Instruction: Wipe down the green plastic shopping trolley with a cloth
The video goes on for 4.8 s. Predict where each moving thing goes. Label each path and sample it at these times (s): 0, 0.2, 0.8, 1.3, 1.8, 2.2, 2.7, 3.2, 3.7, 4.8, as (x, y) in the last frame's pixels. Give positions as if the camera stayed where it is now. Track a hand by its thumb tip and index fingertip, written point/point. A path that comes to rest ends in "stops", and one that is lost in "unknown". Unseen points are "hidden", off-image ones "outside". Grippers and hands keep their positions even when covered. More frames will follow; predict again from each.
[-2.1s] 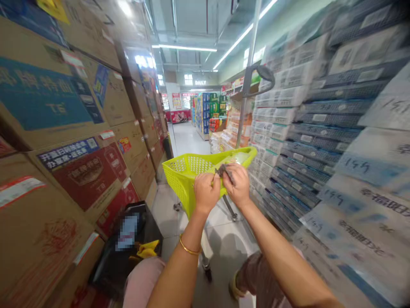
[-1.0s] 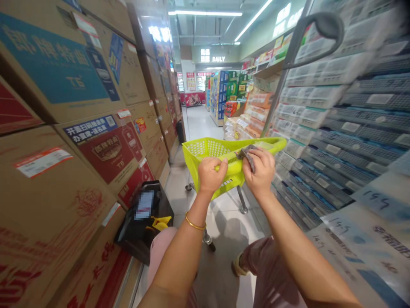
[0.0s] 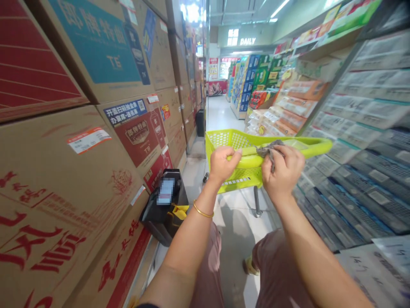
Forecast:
green plastic shopping trolley: (240, 158) (243, 158) (247, 157) (249, 161) (245, 159) (247, 158) (248, 158) (247, 158) stops
grey cleaning cloth: (268, 151) (248, 153) (279, 146) (266, 148) (250, 148) (270, 147) (271, 147) (249, 147) (273, 146) (239, 149)
left hand: (241, 150)/(232, 163) (238, 149)/(230, 162) (225, 148)/(217, 159) (237, 146)/(231, 152) (238, 147)/(229, 156) (241, 147)/(233, 157) (241, 148)/(234, 158) (240, 148)/(234, 159) (239, 148)/(234, 158) (231, 148)/(227, 159)
right hand: (265, 159)/(265, 150) (248, 159)/(245, 149) (277, 149)/(273, 145) (264, 152)/(262, 148) (252, 152)/(248, 147) (271, 148)/(267, 145) (274, 151)/(269, 146) (247, 151)/(243, 145) (275, 154)/(270, 144) (242, 157)/(239, 146)

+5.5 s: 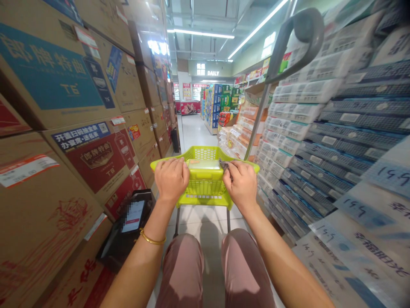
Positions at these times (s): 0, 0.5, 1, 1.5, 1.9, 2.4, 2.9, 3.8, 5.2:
green plastic shopping trolley: (205, 175) (198, 173) (194, 174) (195, 173) (196, 173) (196, 174) (197, 172) (202, 173) (211, 175)
grey cleaning cloth: (225, 165) (209, 166) (233, 164) (211, 166) (232, 162) (225, 164) (208, 168) (234, 162) (216, 178)
left hand: (185, 165)/(187, 162) (206, 168)/(209, 162) (206, 168)/(209, 166) (205, 167)/(208, 166) (205, 166)/(209, 166) (203, 166)/(206, 166) (204, 166)/(208, 166) (201, 166)/(205, 166) (199, 173)/(194, 180)
right hand: (227, 171)/(225, 163) (210, 176)/(209, 166) (238, 169)/(234, 165) (213, 174)/(211, 166) (236, 167)/(231, 166) (230, 169)/(226, 169) (211, 176)/(207, 169) (240, 164)/(232, 166) (216, 185)/(214, 173)

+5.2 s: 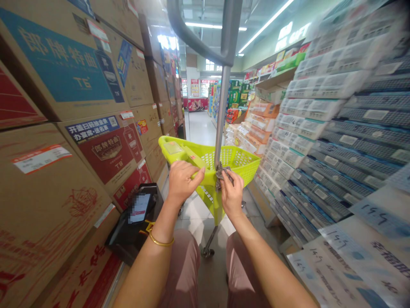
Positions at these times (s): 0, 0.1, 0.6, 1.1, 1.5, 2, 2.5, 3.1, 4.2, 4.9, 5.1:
green plastic shopping trolley: (217, 171) (218, 171) (218, 172) (224, 174) (230, 177) (233, 177) (233, 176) (232, 175) (238, 169) stops
grey cleaning cloth: (222, 175) (209, 173) (210, 175) (207, 179) (198, 175) (207, 187) (213, 173) (213, 171) (212, 140) (215, 111) (213, 129)
left hand: (204, 168)/(199, 176) (203, 168)/(198, 177) (193, 166)/(189, 178) (186, 165)/(181, 177) (185, 164)/(179, 176) (192, 167)/(193, 172) (205, 165)/(201, 172) (204, 168)/(201, 173) (208, 115)/(207, 108) (206, 116)/(209, 108) (207, 118)/(209, 112)
right hand: (221, 182)/(220, 170) (213, 182)/(210, 170) (213, 182)/(210, 171) (210, 184)/(205, 174) (201, 182)/(195, 174) (212, 197)/(205, 189) (209, 181)/(204, 172) (213, 178)/(209, 170) (208, 140)/(211, 128) (214, 109)/(213, 105) (212, 128)/(210, 126)

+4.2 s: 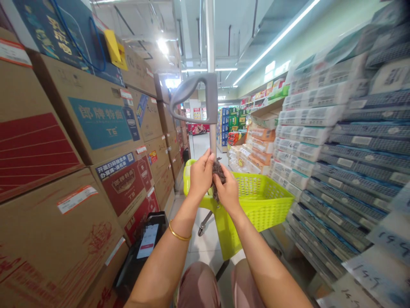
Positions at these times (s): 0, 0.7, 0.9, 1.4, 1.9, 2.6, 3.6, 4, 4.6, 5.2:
green plastic shopping trolley: (243, 201) (245, 199) (243, 200) (242, 202) (239, 198) (240, 199) (237, 195) (235, 196) (231, 198) (230, 197)
grey cleaning cloth: (218, 174) (218, 151) (218, 165) (219, 164) (218, 180) (219, 180) (220, 194) (232, 196) (221, 196) (206, 196)
left hand: (212, 155)/(212, 148) (211, 156)/(213, 148) (212, 157)/(213, 150) (215, 149)/(218, 149) (217, 159)/(219, 158) (215, 172)/(214, 167) (214, 188)/(209, 187) (211, 187)/(206, 188) (203, 189)/(200, 189) (200, 187)/(196, 182)
right hand: (214, 174)/(216, 163) (217, 151)/(216, 146) (217, 164)/(215, 161) (221, 156)/(217, 158) (215, 182)/(215, 177) (219, 178)/(215, 174) (217, 199)/(215, 188) (232, 199)/(230, 191) (223, 201)/(221, 192) (208, 201)/(205, 191)

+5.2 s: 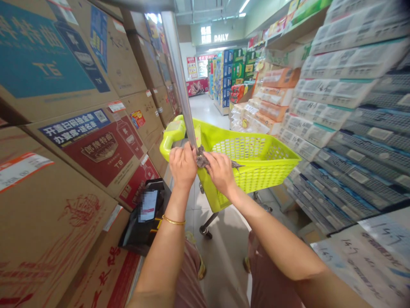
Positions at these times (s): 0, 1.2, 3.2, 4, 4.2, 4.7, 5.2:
green plastic shopping trolley: (234, 159) (226, 155) (226, 157) (228, 156) stops
grey cleaning cloth: (204, 160) (210, 155) (206, 173) (208, 180) (207, 180) (218, 191) (219, 188)
left hand: (195, 150)/(190, 144) (193, 165)/(184, 164) (193, 171)/(197, 166) (201, 173)/(203, 172) (200, 172)/(204, 173) (207, 175)/(204, 170) (206, 176)/(204, 171)
right hand: (206, 166)/(202, 154) (210, 159)/(208, 149) (204, 177)/(198, 172) (207, 181)/(203, 178) (207, 181)/(202, 178) (208, 197)/(205, 196) (208, 196)/(205, 195)

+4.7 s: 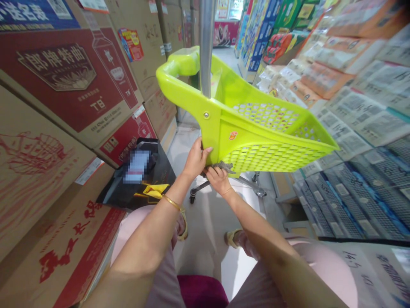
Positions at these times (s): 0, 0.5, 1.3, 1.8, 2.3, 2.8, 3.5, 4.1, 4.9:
grey cleaning cloth: (220, 168) (222, 165) (223, 163) (226, 163) (227, 170) (228, 167) (225, 169) (226, 173) (219, 152)
left hand: (213, 147)/(209, 139) (212, 147)/(210, 139) (210, 147)/(207, 140) (212, 151)/(208, 148) (211, 154)/(212, 156) unknown
right hand: (207, 172)/(203, 170) (207, 171)/(203, 169) (206, 168)/(203, 165) (209, 168)/(205, 166) (212, 173)/(208, 170) (212, 170)/(208, 167) (210, 170)/(206, 167) (210, 176)/(206, 172) (218, 155)/(217, 148)

